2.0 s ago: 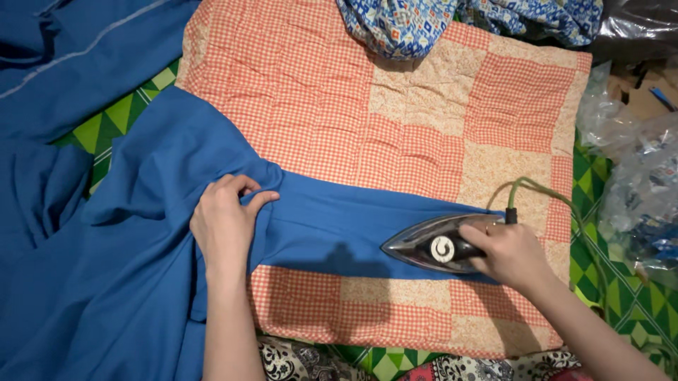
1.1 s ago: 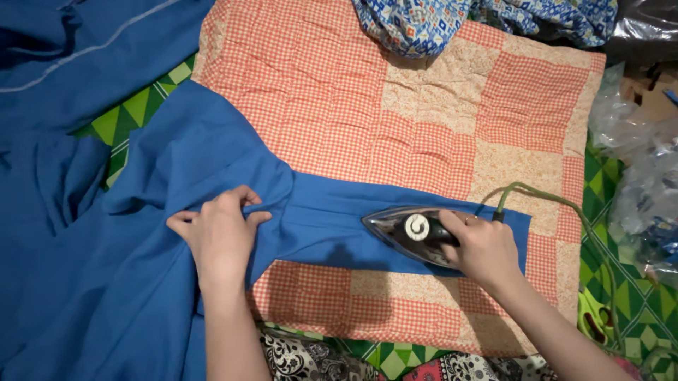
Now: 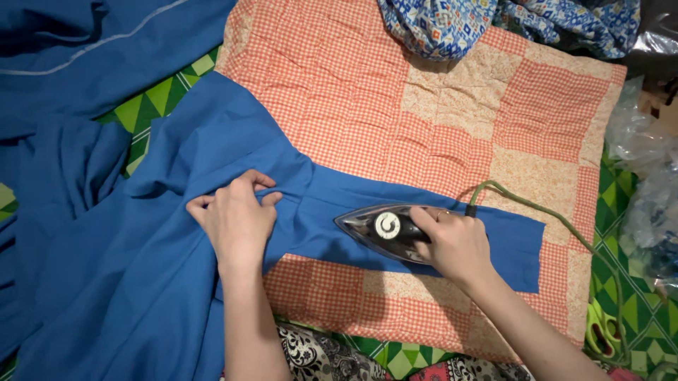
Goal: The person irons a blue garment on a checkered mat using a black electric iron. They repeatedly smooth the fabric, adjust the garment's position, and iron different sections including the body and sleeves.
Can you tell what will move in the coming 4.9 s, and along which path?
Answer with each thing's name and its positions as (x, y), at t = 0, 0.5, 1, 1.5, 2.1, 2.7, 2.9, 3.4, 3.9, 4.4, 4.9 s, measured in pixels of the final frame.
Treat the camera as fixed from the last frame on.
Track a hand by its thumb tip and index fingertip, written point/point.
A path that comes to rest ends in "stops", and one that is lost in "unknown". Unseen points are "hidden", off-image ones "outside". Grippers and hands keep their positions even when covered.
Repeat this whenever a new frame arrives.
black electric iron: (400, 233) (379, 225) (370, 212) (373, 232) (403, 219) (414, 224) (413, 216) (407, 225) (390, 214) (366, 207) (388, 218)
left hand: (276, 194)/(266, 187) (274, 197)/(266, 188) (273, 198)/(266, 187) (320, 174)/(320, 166) (341, 168)/(334, 171) (343, 165)/(334, 170) (343, 165)/(335, 170) (341, 167)/(333, 171) (304, 161)/(290, 151) (285, 193)/(261, 194) (283, 204)/(270, 201)
right hand: (417, 241)/(415, 212) (393, 233)/(393, 208) (381, 222)/(383, 196) (387, 243)/(385, 213) (419, 230)/(424, 207) (433, 230)/(437, 208) (431, 226)/(434, 203) (421, 229)/(421, 207) (406, 223)/(407, 199) (382, 217)/(382, 190) (404, 225)/(401, 198)

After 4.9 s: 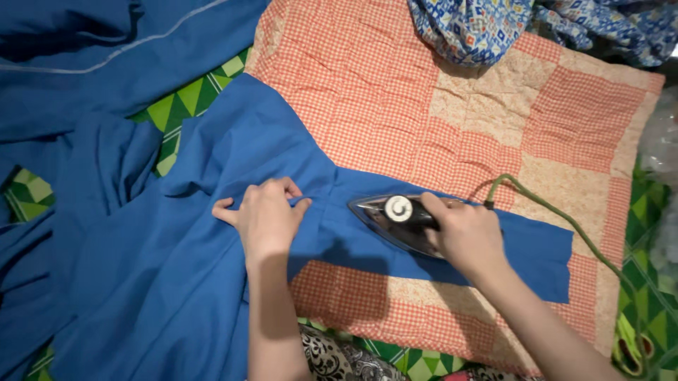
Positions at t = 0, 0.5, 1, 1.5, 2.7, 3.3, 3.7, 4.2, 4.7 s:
black electric iron: (411, 222) (392, 225) (387, 230) (494, 249) (445, 242) (553, 271) (560, 271) (566, 265) (613, 261)
blue long-sleeved garment: (251, 223) (253, 222) (252, 223) (243, 222) (245, 213) (241, 207) (241, 206) (241, 206) (239, 200)
left hand: (308, 203)/(295, 200) (310, 200)/(296, 198) (309, 201)/(296, 199) (303, 204)/(289, 202) (302, 200)/(287, 201) (299, 197)/(282, 198) (299, 197)/(283, 196) (299, 195)/(283, 194) (297, 191)/(280, 190)
right hand: (427, 230)/(426, 203) (409, 233)/(404, 208) (401, 240)/(396, 219) (510, 261)/(510, 230) (453, 251)/(450, 224) (575, 287)/(578, 261) (585, 287)/(590, 265) (589, 285)/(595, 258) (642, 260)/(647, 229)

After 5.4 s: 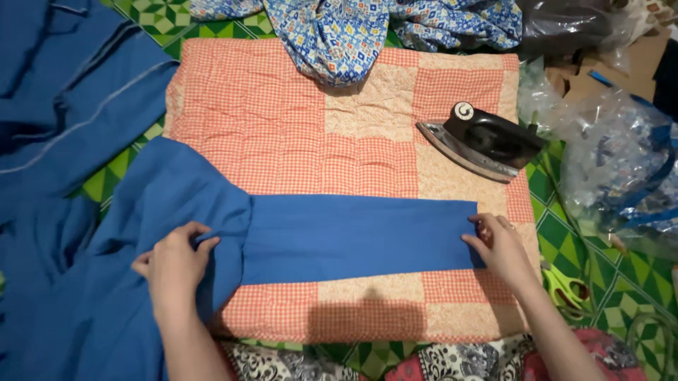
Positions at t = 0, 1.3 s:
blue long-sleeved garment: (175, 261) (111, 375)
left hand: (217, 240)/(204, 235) (120, 328)/(125, 306)
right hand: (465, 236)/(475, 218) (623, 279)/(631, 265)

